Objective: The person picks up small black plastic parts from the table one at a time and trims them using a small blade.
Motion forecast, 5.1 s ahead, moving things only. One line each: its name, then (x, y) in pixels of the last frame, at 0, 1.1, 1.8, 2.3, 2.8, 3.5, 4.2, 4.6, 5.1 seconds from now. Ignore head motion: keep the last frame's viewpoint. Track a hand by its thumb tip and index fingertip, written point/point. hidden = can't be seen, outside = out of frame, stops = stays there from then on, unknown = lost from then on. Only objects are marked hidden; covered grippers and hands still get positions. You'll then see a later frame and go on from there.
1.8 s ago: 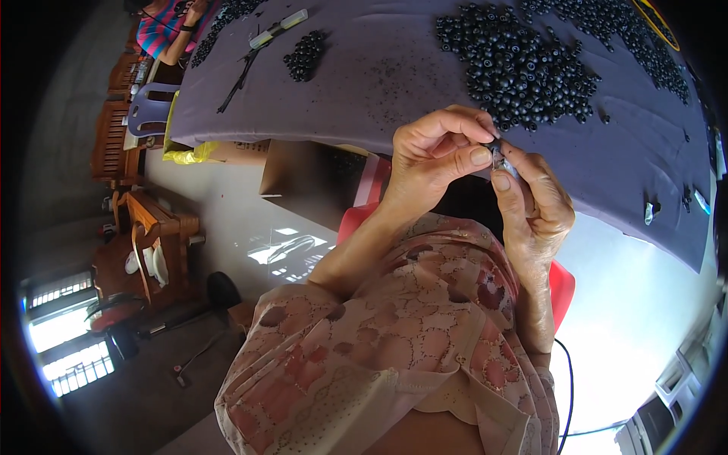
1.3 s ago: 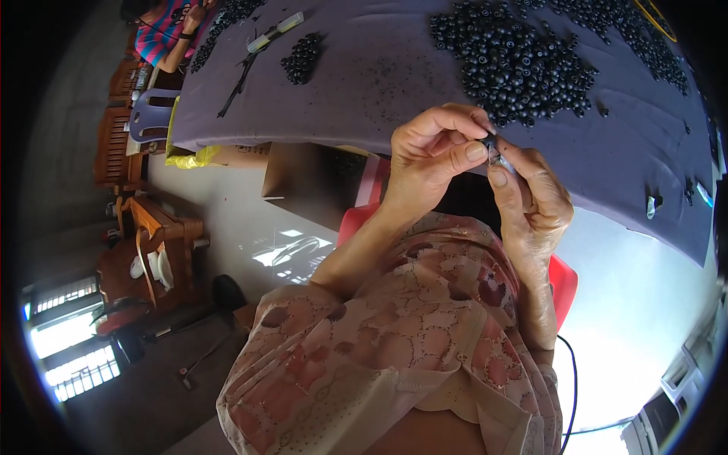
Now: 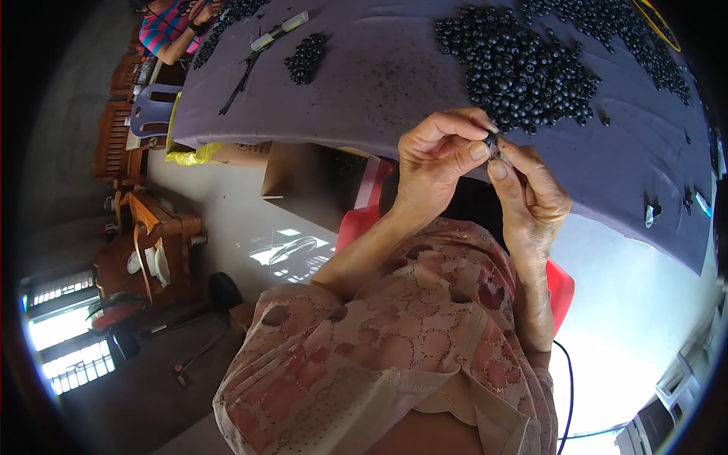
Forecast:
small blade with taped blue handle: (506, 163) (504, 161) (499, 157) (508, 183) (496, 153) (512, 167) (518, 146) (515, 167) (512, 168)
small black plastic part: (490, 140) (489, 134) (489, 134) (491, 138) (451, 108) hidden hidden hidden hidden
small black plastic part: hidden hidden hidden hidden hidden (456, 55) (496, 117) (501, 134) (499, 137)
left hand: (485, 151)/(482, 137) (477, 145)/(479, 128) (481, 145)/(480, 128) (485, 146)/(485, 129) (444, 114)/(445, 102) (454, 57)/(455, 49) (483, 121)/(487, 102) (490, 148)/(492, 123) (490, 149)/(492, 129)
right hand: (496, 166)/(499, 143) (494, 164)/(499, 139) (497, 157)/(499, 135) (500, 134)/(498, 134) (483, 144)/(481, 136) (501, 145)/(500, 141) (514, 145)/(514, 124) (503, 171)/(512, 145) (498, 174)/(510, 148)

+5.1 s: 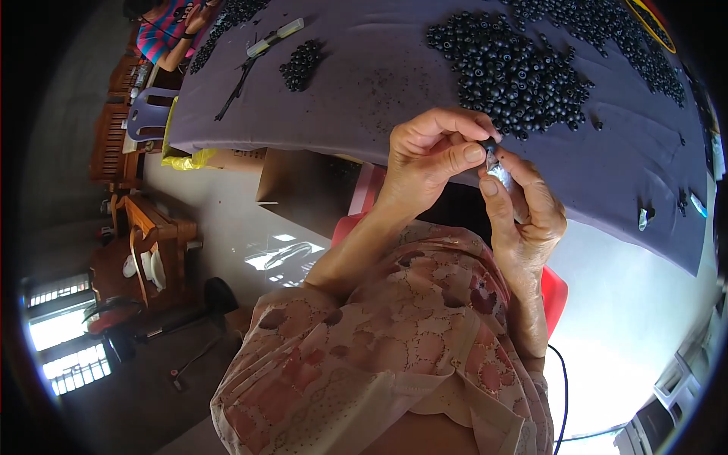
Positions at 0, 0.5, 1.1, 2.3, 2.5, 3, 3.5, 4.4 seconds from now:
small blade with taped blue handle: (502, 175) (500, 176) (501, 178) (502, 170) (505, 165) (511, 190) (507, 172) (518, 175)
left hand: (479, 157)/(481, 136) (477, 162)/(478, 138) (479, 160)/(477, 140) (484, 155)/(481, 138) (486, 155)/(485, 140) (488, 157)/(484, 137) (479, 152)/(476, 134) (436, 49)/(438, 39)
right hand: (488, 181)/(500, 155) (487, 180)/(496, 153) (488, 181)/(496, 155) (491, 172)/(496, 150) (493, 169)/(496, 146) (508, 150)/(503, 149) (494, 146)/(490, 141) (502, 157)/(502, 152)

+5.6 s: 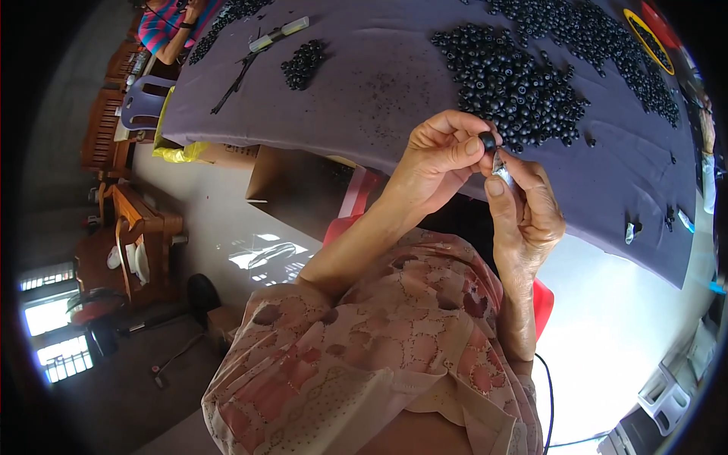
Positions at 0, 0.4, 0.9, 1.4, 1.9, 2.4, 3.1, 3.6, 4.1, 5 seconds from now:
small black plastic part: (487, 141) (487, 147) (488, 153) (487, 155) (488, 157) (487, 157) (486, 155) (487, 154) (485, 158) (480, 153)
left hand: (475, 146)/(480, 128) (477, 151)/(478, 133) (478, 160)/(479, 142) (477, 163)/(478, 146) (476, 164)/(479, 148) (476, 164)/(478, 149) (477, 163)/(476, 149) (478, 160)/(477, 145) (475, 165)/(476, 149) (471, 159)/(471, 143)
right hand: (495, 179)/(500, 155) (495, 178)/(500, 155) (490, 182)/(498, 163) (488, 185)/(495, 168) (488, 187)/(494, 169) (489, 187)/(493, 169) (491, 180)/(491, 165) (490, 182)/(496, 161) (489, 186)/(495, 165) (486, 179)/(489, 159)

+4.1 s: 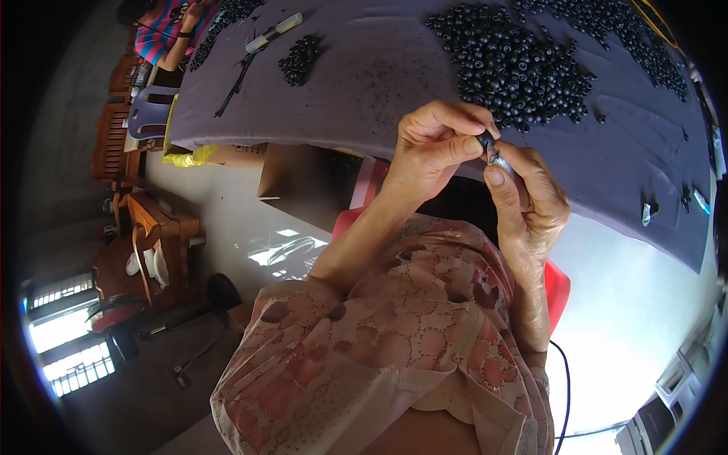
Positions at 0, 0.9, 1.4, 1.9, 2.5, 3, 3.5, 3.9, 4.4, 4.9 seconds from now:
small blade with taped blue handle: (503, 165) (497, 158) (492, 154) (504, 170) (511, 173) (499, 159) (500, 156) (521, 180) (522, 173) (515, 176)
small black plastic part: (485, 139) (479, 134) (476, 130) (482, 133) (485, 134) (478, 132) (474, 123) hidden hidden hidden
left hand: (474, 147)/(473, 129) (470, 141)/(469, 124) (467, 141)/(465, 125) (473, 138)/(472, 123) (475, 138)/(475, 123) (467, 134)/(469, 119) (466, 126)/(468, 113) (324, 62)/(331, 53) (421, 34)/(429, 26) (436, 42)/(443, 35)
right hand: (491, 168)/(496, 146) (489, 161)/(490, 140) (484, 158)/(485, 138) (497, 144)/(495, 136) (497, 143)/(495, 135) (489, 161)/(490, 136) (498, 147)/(490, 132) (528, 138)/(514, 131) (526, 135)/(516, 131) (517, 139)/(509, 134)

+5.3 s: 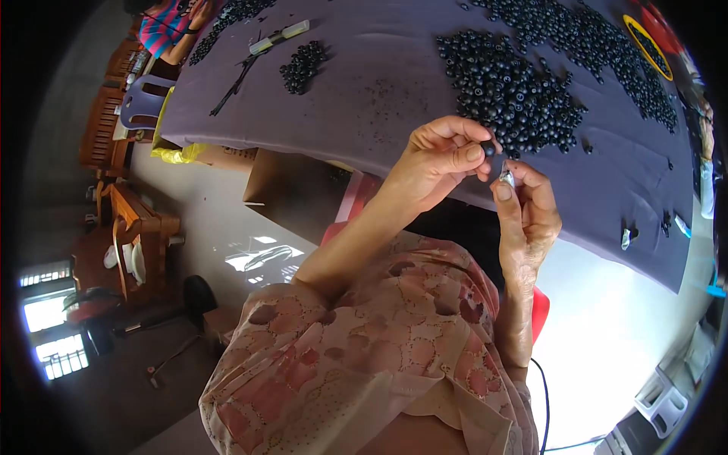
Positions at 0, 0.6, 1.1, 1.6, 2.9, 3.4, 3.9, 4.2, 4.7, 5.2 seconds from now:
small blade with taped blue handle: (507, 180) (507, 195) (502, 195) (501, 184) (501, 189) (501, 187) stops
small black plastic part: (488, 149) (496, 170) (490, 171) (485, 164) (488, 164) stops
left hand: (473, 152)/(483, 134) (487, 177)/(493, 155) (482, 180)/(488, 160) (478, 175)/(481, 153) (477, 171)/(481, 151) (482, 174)/(482, 152) (478, 171)/(480, 151) (475, 169)/(478, 148) (481, 163)/(485, 140) (483, 168)/(486, 147)
right hand: (503, 184)/(507, 165) (498, 196)/(505, 178) (489, 196)/(499, 177) (488, 189)/(493, 170) (491, 190)/(497, 170) (490, 187)/(497, 169) (488, 185)/(493, 166) (492, 180)/(495, 164) stops

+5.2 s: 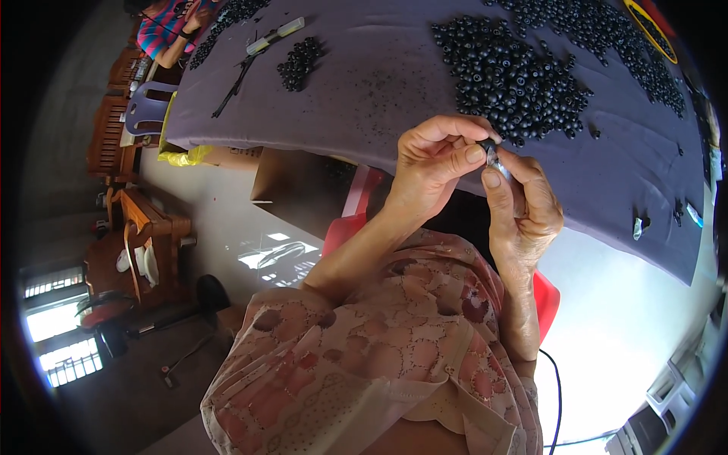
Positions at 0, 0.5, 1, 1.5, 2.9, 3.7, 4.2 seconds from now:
small blade with taped blue handle: (500, 169) (503, 198) (497, 198) (496, 186) (500, 156) (502, 197) (500, 182)
small black plastic part: (487, 147) (452, 115) hidden hidden hidden hidden hidden
left hand: (479, 156)/(481, 132) (437, 116)/(445, 99) (398, 79)/(403, 76) (324, 69)/(332, 56) (483, 152)/(493, 128) (482, 155)/(491, 141) (477, 154)/(485, 136)
right hand: (492, 170)/(498, 152) (512, 154)/(505, 145) (500, 155)/(495, 147) (496, 154)/(494, 146) (496, 151)/(498, 133) (511, 165)/(506, 148) (492, 185)/(495, 163)

